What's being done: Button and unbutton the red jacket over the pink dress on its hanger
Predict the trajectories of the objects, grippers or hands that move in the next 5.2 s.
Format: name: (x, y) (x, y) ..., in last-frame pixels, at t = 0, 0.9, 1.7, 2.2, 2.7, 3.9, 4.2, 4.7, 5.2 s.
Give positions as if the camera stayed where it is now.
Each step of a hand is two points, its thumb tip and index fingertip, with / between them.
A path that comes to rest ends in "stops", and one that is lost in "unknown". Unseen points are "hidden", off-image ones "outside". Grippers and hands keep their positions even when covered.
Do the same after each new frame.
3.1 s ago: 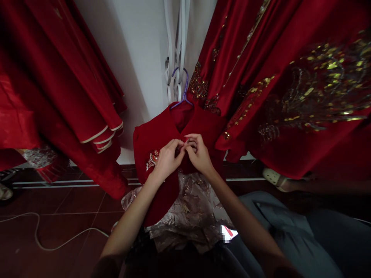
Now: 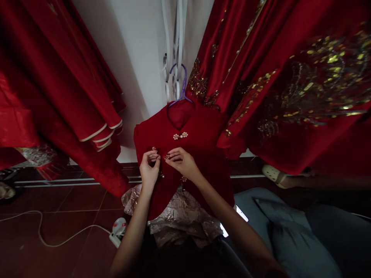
left hand: (160, 158)/(155, 153) (157, 155)/(154, 150) (158, 155)/(157, 150) (158, 154)/(156, 150) (157, 155)/(157, 151) (163, 180)/(165, 177) (166, 180)/(164, 175) (166, 180)/(165, 176) (160, 178)/(160, 174)
right hand: (167, 162)/(170, 155) (162, 154)/(162, 151) (163, 154)/(161, 151) (163, 155)/(160, 152) (162, 153)/(161, 150) (175, 181)/(181, 181) (168, 176)/(173, 176) (170, 175)/(172, 176) (178, 171)/(176, 166)

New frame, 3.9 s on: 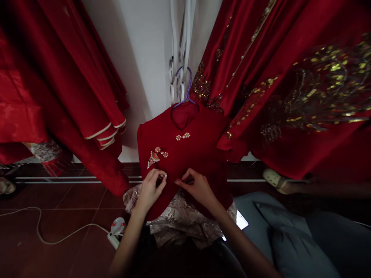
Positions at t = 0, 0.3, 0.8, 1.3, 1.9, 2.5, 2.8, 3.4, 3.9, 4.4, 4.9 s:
left hand: (165, 179)/(167, 177) (168, 179)/(166, 175) (169, 179)/(167, 175) (162, 178)/(162, 173) (167, 179)/(167, 175) (169, 181)/(167, 179) (165, 171)/(165, 169) (163, 152)/(164, 151) (182, 141)/(184, 136) (186, 138)/(185, 137) (176, 133)/(177, 129)
right hand: (178, 181)/(184, 181) (171, 176)/(175, 176) (172, 174)/(174, 175) (181, 171)/(178, 166) (180, 173)/(176, 171) (174, 178)/(173, 176) (177, 179)/(175, 177) (177, 183)/(176, 181) (187, 189)/(186, 186) (188, 182)/(185, 181) (187, 125)/(184, 121)

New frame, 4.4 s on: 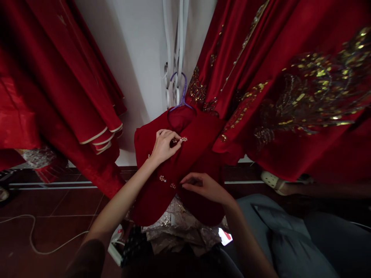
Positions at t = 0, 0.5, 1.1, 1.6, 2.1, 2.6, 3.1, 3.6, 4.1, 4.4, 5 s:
red jacket with flower buttons: (181, 164) (180, 165) (155, 174) (153, 178) (139, 176) (135, 188) (130, 196) stops
pink brocade dress: (180, 228) (180, 228) (180, 228) (180, 228) (180, 228) (186, 193) (187, 192) (184, 198) (187, 197) stops
left hand: (181, 142)/(181, 141) (172, 137)/(173, 133) (145, 135)/(145, 123) (152, 146)/(144, 126) (137, 133)/(138, 136) (143, 149)/(137, 141) (145, 127)/(146, 128) (153, 151)/(150, 153) (183, 156)/(180, 159) (177, 158)/(175, 161) (183, 158)/(179, 161)
right hand: (184, 187)/(181, 185) (182, 129)/(180, 125) (204, 131)/(208, 129) (210, 132)/(215, 125) (215, 121)/(221, 132) (221, 124)/(220, 123) (225, 122)/(224, 122) (215, 156)/(213, 155) (229, 130)/(228, 128) (237, 136)/(235, 133) (228, 130)/(227, 128)

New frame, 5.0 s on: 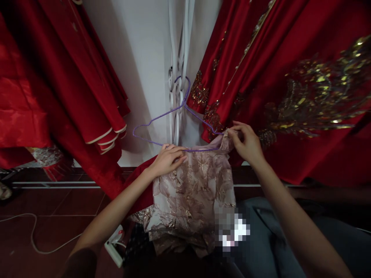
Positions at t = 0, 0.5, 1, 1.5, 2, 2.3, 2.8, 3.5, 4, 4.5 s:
red jacket with flower buttons: (141, 195) (141, 195) (141, 195) (141, 195) (141, 195) (138, 189) (137, 187) (162, 165) (168, 169) (160, 169)
pink brocade dress: (190, 198) (193, 194) (193, 193) (194, 193) (193, 193) (192, 193) (192, 194) (195, 195) stops
purple hanger: (183, 120) (188, 117) (189, 117) (190, 116) (188, 118) stops
left hand: (186, 159)/(182, 162) (164, 142)/(165, 144) (142, 143)/(143, 144) (139, 142)/(141, 143) (144, 125)/(150, 134) (150, 170)/(155, 161) (142, 167)/(140, 166) (177, 108)/(176, 113) (163, 126)/(161, 130) (161, 128)/(158, 129)
right hand: (231, 132)/(229, 130) (223, 119)/(223, 120) (225, 115)/(227, 117) (226, 115)/(227, 117) (220, 122)/(222, 123) (220, 121)/(222, 123) (221, 120)/(222, 123) (219, 125)/(221, 128) (194, 134)/(195, 138) (187, 143)/(190, 139)

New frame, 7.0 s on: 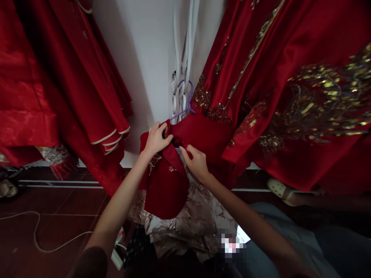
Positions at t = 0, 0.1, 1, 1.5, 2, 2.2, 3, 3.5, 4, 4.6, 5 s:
red jacket with flower buttons: (177, 158) (177, 158) (180, 160) (180, 159) (180, 159) (181, 159) (181, 161) (176, 152) (186, 160) stops
left hand: (170, 136)/(168, 135) (168, 138)/(165, 136) (178, 153)/(179, 146) (180, 155)/(183, 150) (185, 154)/(184, 150) (185, 153)/(186, 153) (176, 168)/(174, 159) (187, 173)/(187, 164) (182, 160)/(194, 165) (174, 164)/(172, 160) (169, 168)/(167, 165)
right hand: (181, 150)/(186, 157) (189, 149)/(195, 151) (187, 154)/(186, 146) (187, 150)/(184, 145) (188, 153)/(185, 143) (188, 153)/(186, 142) (197, 183)/(199, 165) (250, 162)/(245, 154) (224, 187)/(213, 164) (175, 168)/(177, 158) (174, 168)/(176, 163)

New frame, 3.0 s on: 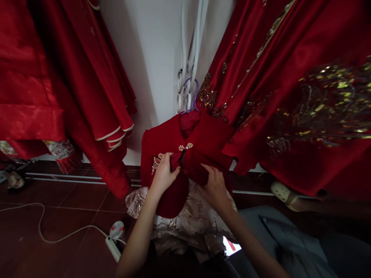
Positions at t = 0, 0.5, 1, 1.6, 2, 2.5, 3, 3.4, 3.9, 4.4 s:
red jacket with flower buttons: (183, 160) (178, 151) (188, 160) stops
left hand: (178, 167)/(176, 158) (189, 172)/(189, 163) (184, 159)/(196, 164) (175, 163)/(174, 159) (170, 166)/(169, 164) (167, 164)/(164, 158) (167, 162)/(166, 158) (165, 163)/(166, 160) (167, 184)/(170, 174) (172, 180)/(174, 176)
right hand: (198, 182)/(201, 165) (253, 164)/(248, 155) (226, 187)/(215, 164) (177, 167)/(179, 157) (175, 167)/(178, 162) (170, 161)/(173, 156) (171, 159)/(171, 155) (171, 159)/(170, 156) (185, 172)/(181, 172) (188, 184)/(189, 184)

